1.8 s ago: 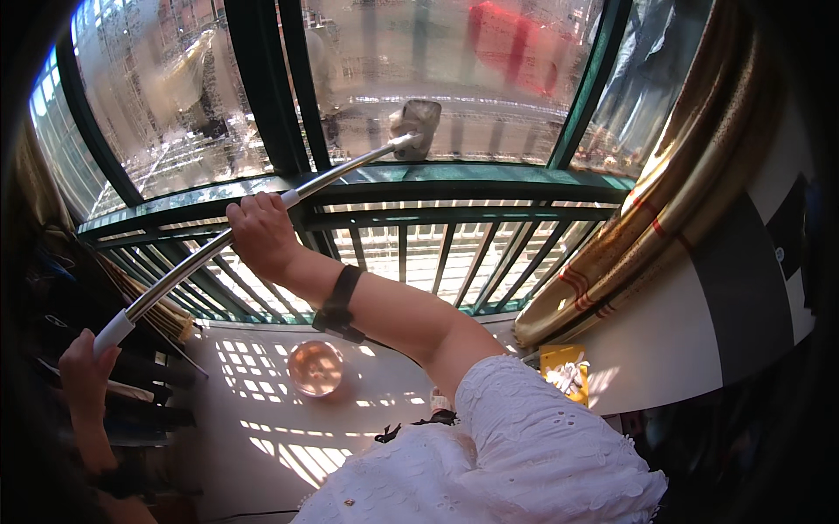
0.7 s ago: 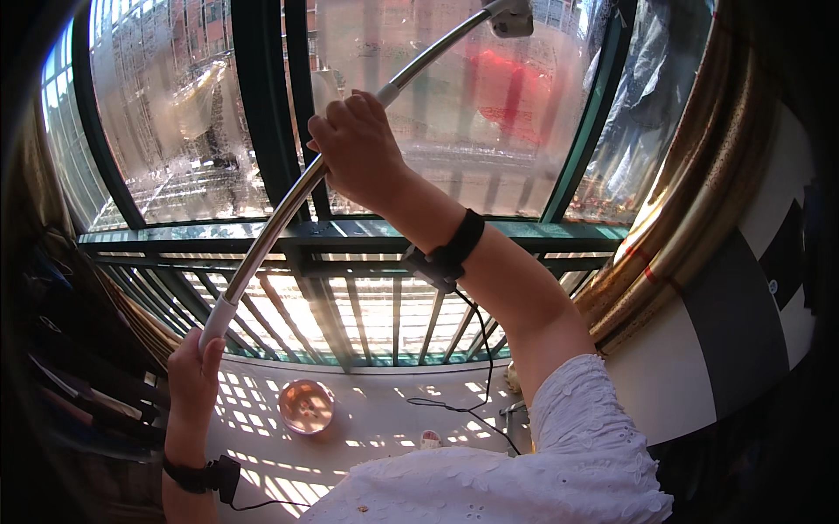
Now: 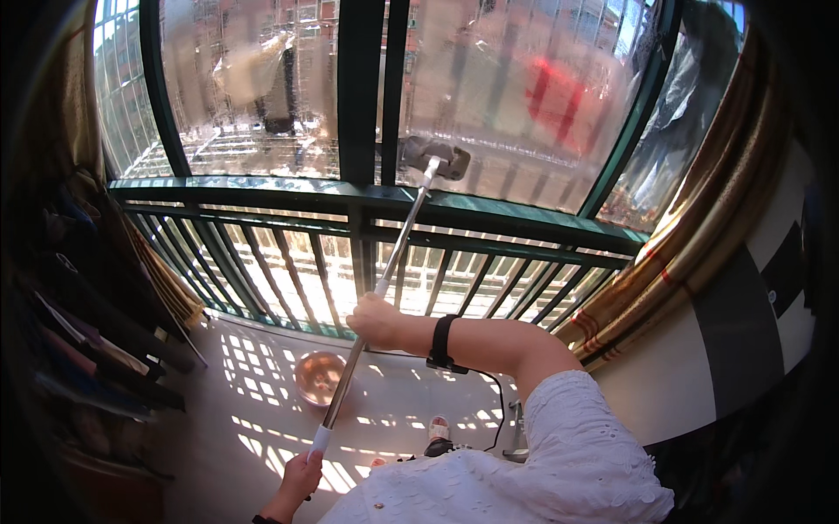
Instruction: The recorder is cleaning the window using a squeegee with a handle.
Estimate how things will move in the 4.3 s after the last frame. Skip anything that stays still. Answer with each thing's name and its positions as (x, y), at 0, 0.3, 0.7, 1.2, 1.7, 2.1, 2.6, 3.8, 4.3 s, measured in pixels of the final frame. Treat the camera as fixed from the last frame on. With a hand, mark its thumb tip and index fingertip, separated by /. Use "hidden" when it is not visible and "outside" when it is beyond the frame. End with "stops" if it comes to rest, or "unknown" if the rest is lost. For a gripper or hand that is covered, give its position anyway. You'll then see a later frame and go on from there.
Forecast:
long-handled metal squeegee with cloth-covered head: (383, 286) (383, 287) (375, 309) (291, 441) (304, 419) (314, 409) (307, 422) outside (406, 174)
left hand: (315, 452)/(316, 468) (327, 466)/(335, 490) (341, 496)/(344, 509) outside (302, 443)/(305, 450) (320, 437)/(320, 443) outside outside (381, 391)/(378, 390)
right hand: (368, 332)/(365, 328) (380, 331)/(374, 328) (369, 359)/(360, 357) (298, 478)/(289, 474) (469, 457)/(469, 447) (512, 501)/(517, 494) (475, 467)/(477, 457) (512, 449)/(514, 442) (525, 457)/(525, 448)

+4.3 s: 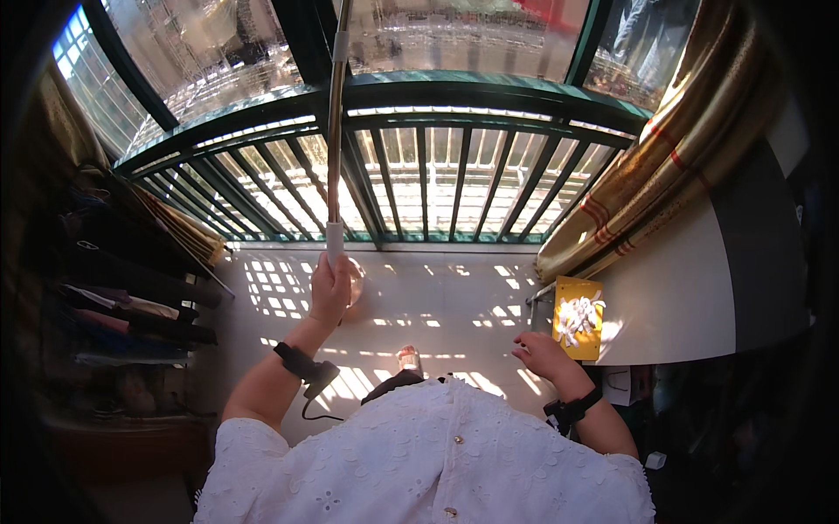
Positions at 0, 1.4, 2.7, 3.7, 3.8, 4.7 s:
long-handled metal squeegee with cloth-covered head: (341, 47) hidden hidden hidden hidden outside
left hand: (344, 261)/(346, 262) (227, 47)/(237, 62) outside unknown
right hand: (516, 347)/(519, 338) (632, 319)/(633, 288) outside unknown

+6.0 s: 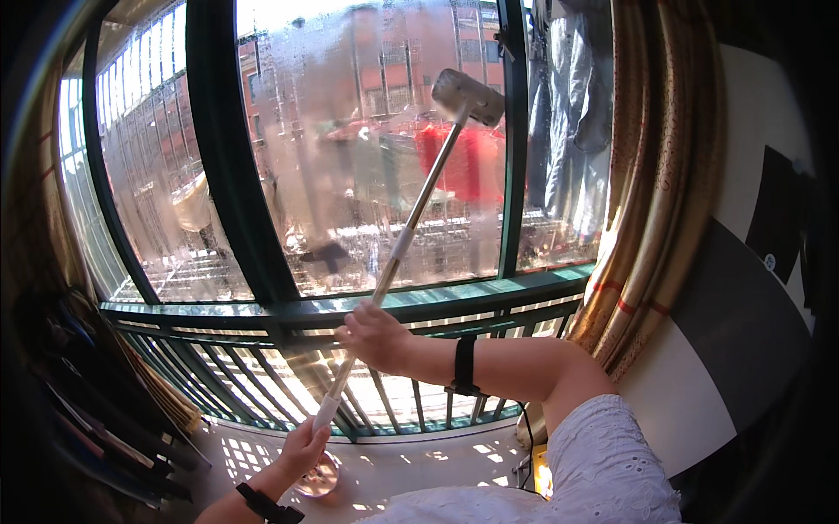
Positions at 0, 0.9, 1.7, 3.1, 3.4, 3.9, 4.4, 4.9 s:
long-handled metal squeegee with cloth-covered head: (402, 242) (364, 243) (273, 150) (240, 192) (226, 66) (330, 235) (389, 323) (245, 352)
left hand: (326, 428)/(327, 433) (332, 444)/(333, 452) (277, 389)/(291, 398) (266, 407)/(284, 418) (232, 278)/(253, 297) (287, 433)/(294, 443) (271, 450)/(258, 447) (146, 465)/(134, 462)
right hand: (355, 341)/(351, 332) (338, 336)/(336, 321) (268, 245)/(264, 228) (242, 274)/(238, 266) (236, 183)/(225, 173) (298, 337)/(297, 335) (331, 375)/(342, 376) (196, 397)/(199, 394)

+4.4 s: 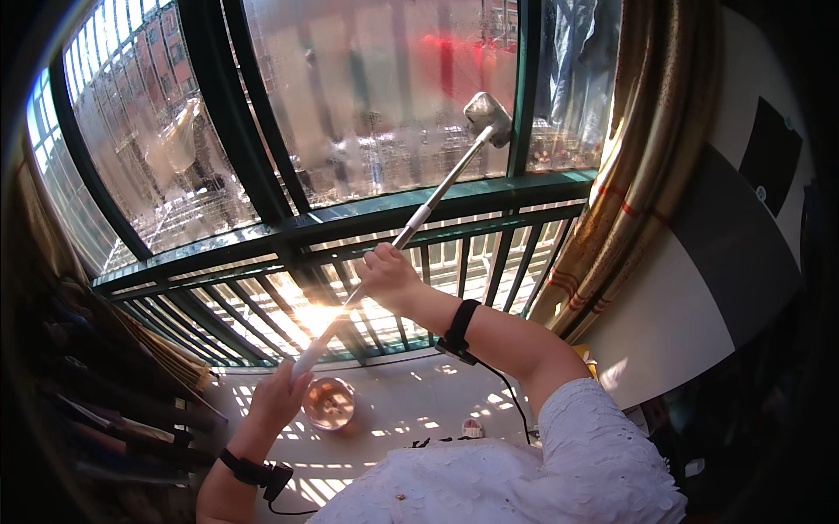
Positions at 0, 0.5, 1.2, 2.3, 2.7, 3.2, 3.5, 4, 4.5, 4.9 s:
long-handled metal squeegee with cloth-covered head: (418, 217) (264, 273) (396, 223) (212, 337) (245, 454) (303, 440) (304, 426) (298, 428) (274, 440) (274, 313)
left hand: (308, 378)/(293, 379) (177, 440)/(163, 441) (257, 361)/(238, 361) (197, 523)/(186, 521) outside (308, 495)/(314, 506) (305, 455)/(312, 469) (299, 472)/(297, 482) outside (231, 511)/(236, 496)
right hand: (359, 282)/(371, 281) (216, 339)/(219, 334) (328, 275)/(340, 271) (189, 425)/(188, 418) (253, 520)/(243, 513) (371, 442)/(367, 432) (442, 393)/(445, 383) (420, 438)/(428, 433) (346, 478)/(353, 470) (342, 459)/(348, 450)

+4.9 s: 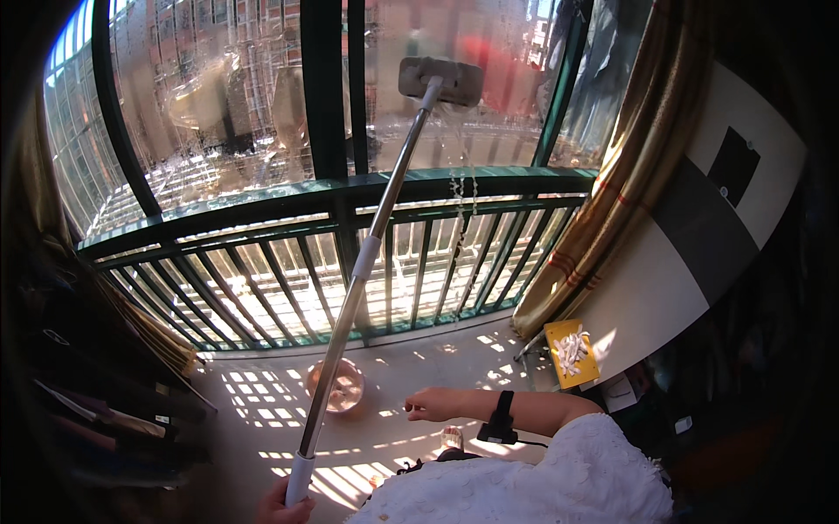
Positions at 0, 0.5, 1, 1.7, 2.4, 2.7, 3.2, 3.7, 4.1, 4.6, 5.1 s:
long-handled metal squeegee with cloth-covered head: (366, 258) (423, 21) (435, 209) (513, 114) (348, 218) (275, 250) (241, 307) (265, 264) (227, 139) (198, 244) (157, 249)
left hand: (310, 501)/(307, 480) (393, 239)/(397, 241) (425, 375)/(424, 386) (446, 273)/(438, 282) (259, 404)/(246, 412) (213, 452)/(205, 453) (226, 478)/(225, 479) (261, 432)/(263, 439) (233, 340)/(241, 352) (245, 413)/(256, 425) (201, 409)/(213, 421)
right hand: (411, 418)/(412, 409) (479, 331)/(477, 324) (432, 308)/(430, 294) (467, 183)/(470, 187) (283, 298)/(285, 307) (222, 353)/(231, 350) (213, 411)/(219, 398) (244, 353)/(253, 353) (209, 237)/(220, 238) (203, 335)/(216, 337) (163, 332)/(179, 337)

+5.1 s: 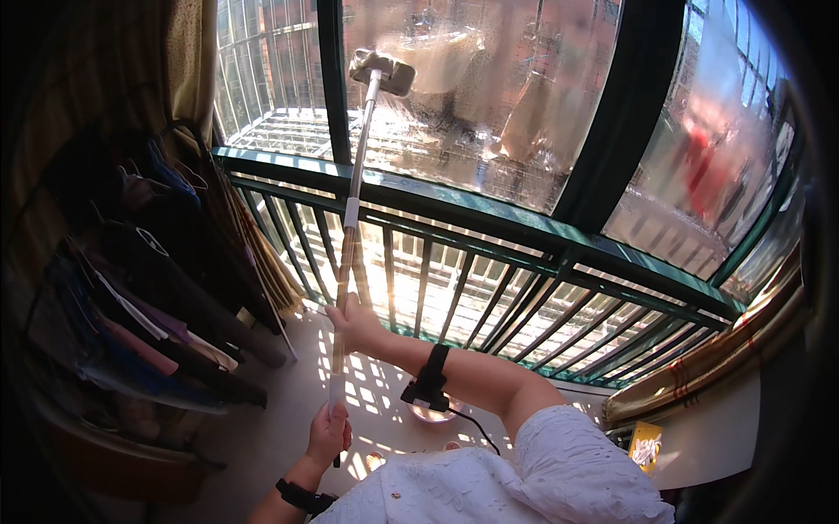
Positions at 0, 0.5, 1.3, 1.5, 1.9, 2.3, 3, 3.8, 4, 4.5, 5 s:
long-handled metal squeegee with cloth-covered head: (351, 212) (382, 271) (362, 306) (301, 364) (318, 424) (333, 432) (366, 418) (349, 438) (346, 438) (352, 431) (355, 431)
left hand: (339, 410)/(344, 423) (328, 437)/(325, 440) (275, 445)/(264, 441) (247, 473)/(235, 471) (216, 495)/(201, 491) (249, 481)/(236, 467) (377, 425)/(361, 425) (362, 439)/(351, 438) (358, 440)/(346, 437) (362, 435)/(351, 432) (365, 434)/(356, 432)
right hand: (326, 313)/(340, 322) (346, 347)/(357, 357) (289, 371)/(295, 370) (286, 378)/(285, 377) (337, 398)/(332, 412) (380, 397)/(375, 406) (471, 360)/(470, 337) (476, 328)/(471, 334) (478, 331)/(472, 330) (473, 343)/(473, 341) (490, 339)/(485, 340)

